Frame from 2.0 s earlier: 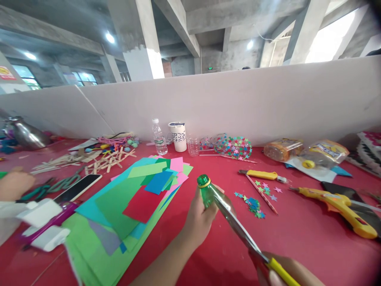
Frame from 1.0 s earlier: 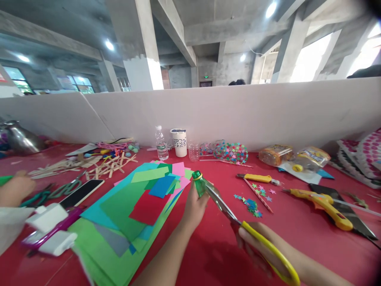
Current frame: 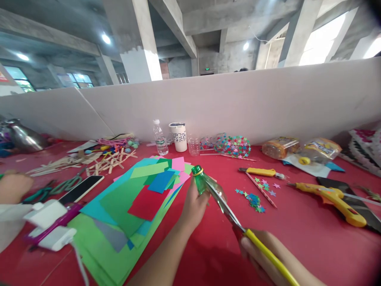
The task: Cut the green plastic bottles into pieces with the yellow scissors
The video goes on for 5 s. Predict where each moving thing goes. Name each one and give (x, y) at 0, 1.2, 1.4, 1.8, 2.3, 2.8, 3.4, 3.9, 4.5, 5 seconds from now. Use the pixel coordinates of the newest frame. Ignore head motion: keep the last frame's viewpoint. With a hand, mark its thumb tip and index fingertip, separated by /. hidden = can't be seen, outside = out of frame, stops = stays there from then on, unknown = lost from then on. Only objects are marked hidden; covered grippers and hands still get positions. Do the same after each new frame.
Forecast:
green plastic bottle top: (200, 180) (204, 182) (204, 182) (203, 182) (205, 187) (200, 185) (195, 180) stops
left hand: (211, 185)/(209, 179) (212, 189)/(210, 183) (212, 188)/(209, 185) (213, 188)/(209, 182) (201, 177)/(209, 178) (199, 181)/(201, 176) (193, 181)/(195, 173) (201, 179)/(199, 175) stops
right hand: (290, 267)/(255, 260) (241, 228)/(250, 256) (240, 230)/(253, 254) (235, 228)/(246, 253) (239, 226)/(240, 253) (237, 232)/(253, 251) (240, 244)/(253, 254) (240, 240)/(253, 254) stops

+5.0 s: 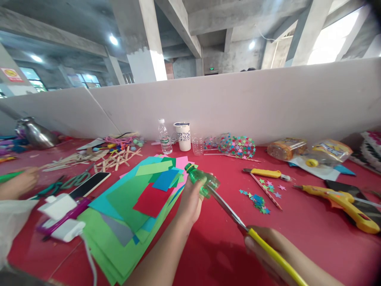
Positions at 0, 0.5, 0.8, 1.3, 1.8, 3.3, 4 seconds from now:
left hand: (207, 176)/(205, 174) (206, 176)/(202, 173) (208, 178)/(204, 172) (208, 178)/(204, 173) (208, 180)/(206, 173) (212, 182)/(211, 178) (212, 182)/(213, 179)
right hand: (245, 237)/(259, 256) (236, 239)/(257, 255) (249, 243)/(261, 258) (240, 236)/(258, 255) (235, 237)/(256, 255) (248, 241)/(254, 260) (268, 257)/(259, 259)

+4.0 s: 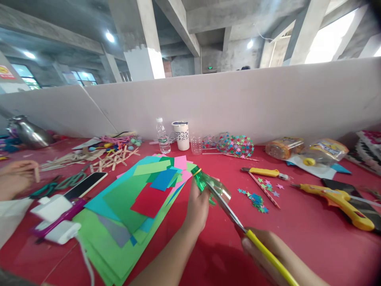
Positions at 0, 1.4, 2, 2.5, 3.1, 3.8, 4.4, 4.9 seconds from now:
green plastic bottle top: (205, 183) (203, 180) (203, 180) (204, 179) (207, 183) (207, 183) (209, 187) (211, 189)
yellow-handled scissors: (243, 229) (248, 226) (247, 224) (247, 222) (247, 224) (242, 222) (249, 203) (239, 215)
left hand: (210, 182)/(211, 178) (213, 186)/(209, 177) (213, 185)/(212, 177) (213, 185)/(210, 176) (218, 189)/(215, 181) (218, 188)/(215, 182) (213, 186)/(209, 181) (213, 183)/(214, 183)
right hand: (267, 257)/(257, 258) (250, 229)/(249, 255) (244, 228)/(244, 252) (243, 223)/(242, 248) (244, 228)/(249, 252) (237, 224)/(242, 250) (236, 213)/(234, 207) (231, 220)/(230, 212)

